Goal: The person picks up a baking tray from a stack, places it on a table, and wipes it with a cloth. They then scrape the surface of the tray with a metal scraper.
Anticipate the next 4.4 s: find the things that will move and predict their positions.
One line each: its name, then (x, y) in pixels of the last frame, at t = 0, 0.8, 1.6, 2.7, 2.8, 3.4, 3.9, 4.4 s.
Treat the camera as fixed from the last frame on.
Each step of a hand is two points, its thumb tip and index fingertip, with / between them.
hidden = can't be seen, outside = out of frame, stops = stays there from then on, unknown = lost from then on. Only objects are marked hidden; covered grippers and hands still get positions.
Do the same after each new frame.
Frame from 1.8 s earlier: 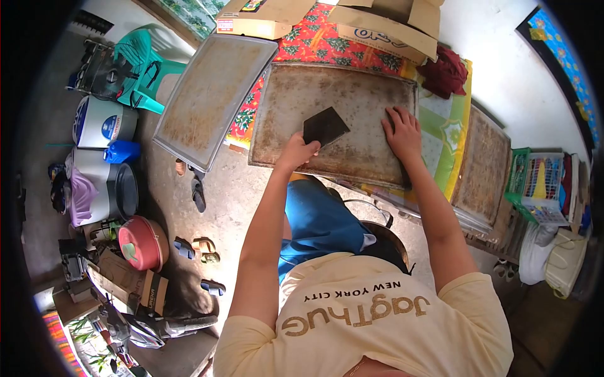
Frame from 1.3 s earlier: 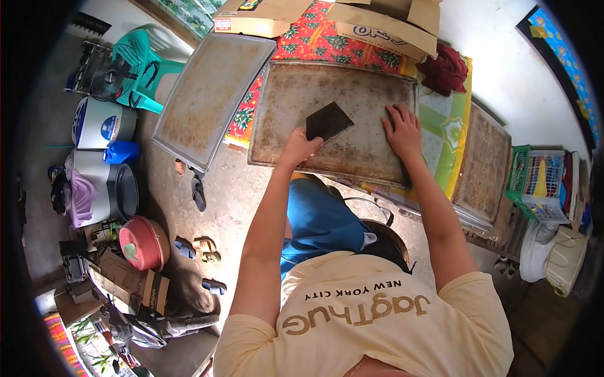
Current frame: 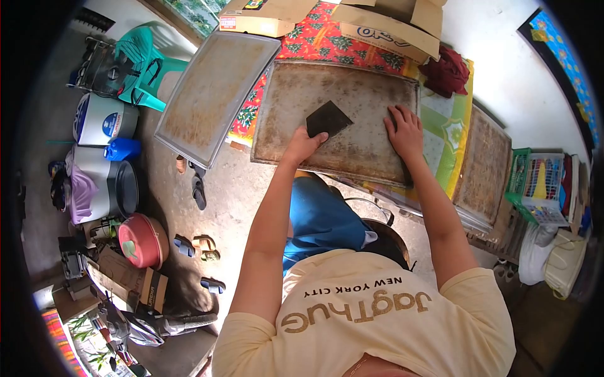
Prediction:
dark metal scraper: (328, 121) (328, 121) (328, 120) (328, 120) (327, 120) (318, 109) (331, 106) (331, 96)
left hand: (327, 135)/(323, 126) (327, 135)/(323, 126) (326, 133)/(325, 126) (328, 134)/(322, 128) (327, 134)/(322, 127) (323, 124)/(316, 126) (332, 122)/(325, 119) (328, 109)/(321, 108)

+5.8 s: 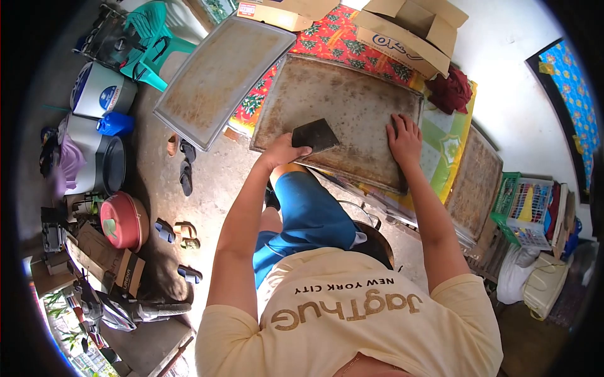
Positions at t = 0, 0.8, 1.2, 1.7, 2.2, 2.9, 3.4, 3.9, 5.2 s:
dark metal scraper: (315, 137) (315, 134) (317, 138) (321, 141) (324, 137) (325, 135) (329, 141) (328, 150) (302, 98)
left hand: (309, 149)/(305, 141) (310, 148)/(305, 142) (310, 152)/(305, 145) (314, 153)/(306, 143) (316, 154)/(312, 146) (320, 154)/(316, 142) (322, 157)/(317, 148) (317, 158)/(311, 146) (302, 112)/(296, 104)

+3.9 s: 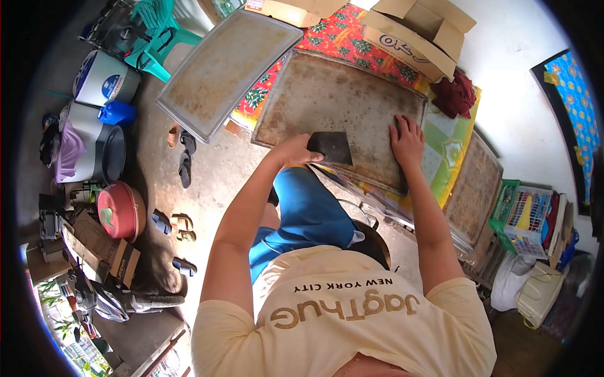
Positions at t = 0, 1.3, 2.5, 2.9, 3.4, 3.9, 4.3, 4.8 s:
dark metal scraper: (330, 147) (307, 94) (310, 79) (320, 79) (317, 75) (301, 114) (287, 140) (316, 149)
left hand: (319, 154)/(313, 143) (306, 107)/(300, 100) (310, 93)/(304, 89) (316, 90)/(307, 86) (316, 88)/(309, 83) (296, 127)/(292, 117) (283, 157)/(282, 146) (306, 162)/(303, 145)

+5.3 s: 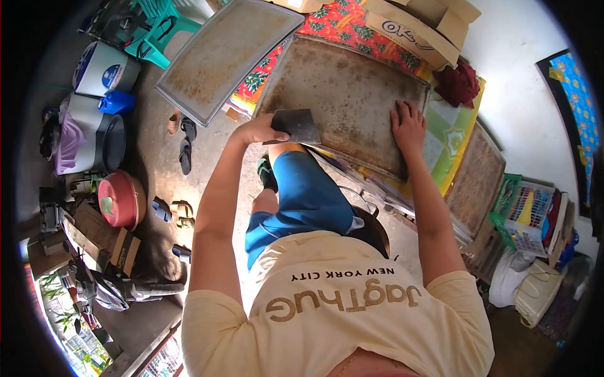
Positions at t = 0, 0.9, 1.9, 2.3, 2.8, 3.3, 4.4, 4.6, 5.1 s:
dark metal scraper: (294, 126) (258, 118) (249, 122) (271, 125) (295, 125) (349, 131) (390, 155) stops
left hand: (286, 139)/(285, 121) (253, 134)/(253, 116) (248, 138)/(245, 121) (265, 138)/(264, 127) (290, 138)/(286, 120) (340, 142)/(335, 130) (378, 163)/(373, 154) stops
right hand: (394, 112)/(401, 102) (394, 112)/(401, 102) (393, 112)/(399, 101) (393, 111)/(400, 101) (394, 112)/(400, 102) (429, 110)/(430, 103) stops

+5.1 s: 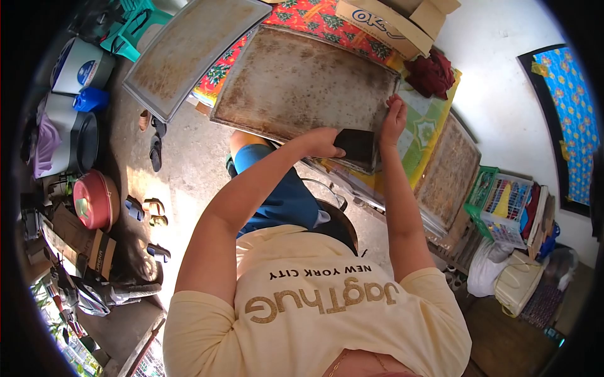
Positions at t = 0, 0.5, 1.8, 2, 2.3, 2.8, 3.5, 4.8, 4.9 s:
dark metal scraper: (355, 145) (354, 146) (309, 109) (283, 101) (304, 122) (354, 127) (379, 150) (380, 167) (382, 165)
left hand: (341, 157)/(337, 146) (344, 158)/(340, 147) (307, 128)/(302, 116) (286, 121)/(276, 116) (301, 146)/(292, 123) (284, 152)/(288, 136) (298, 148)/(294, 123) unknown
right hand: (397, 101)/(394, 95) (397, 101)/(393, 95) (391, 99)/(391, 95) (367, 102)/(376, 95) (292, 137)/(310, 112) (363, 130)/(370, 116) (375, 150)/(394, 133) (375, 167)/(396, 150) (374, 168)/(395, 151)

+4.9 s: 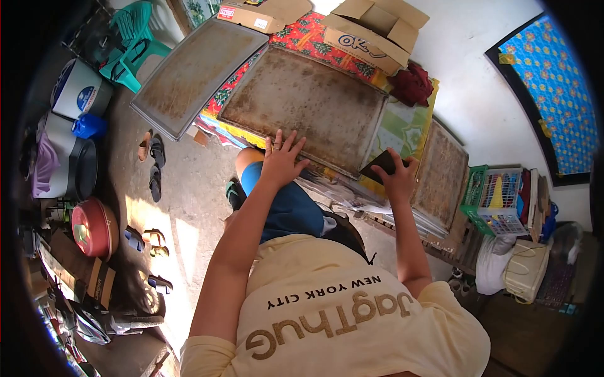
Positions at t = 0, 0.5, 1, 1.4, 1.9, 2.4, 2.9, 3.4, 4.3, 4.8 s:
dark metal scraper: (379, 166) (376, 168) (374, 170) (370, 167) (375, 157) (353, 138) (352, 139) (347, 141) (352, 139) (355, 140)
right hand: (373, 170)/(389, 151) (373, 168)/(390, 151) (372, 169)/(389, 153) (365, 168)/(383, 150) (370, 155)/(393, 143) (353, 141)/(374, 130) (353, 144)/(374, 135) (349, 146)/(371, 137) (353, 145)/(374, 135) (357, 143)/(378, 136)

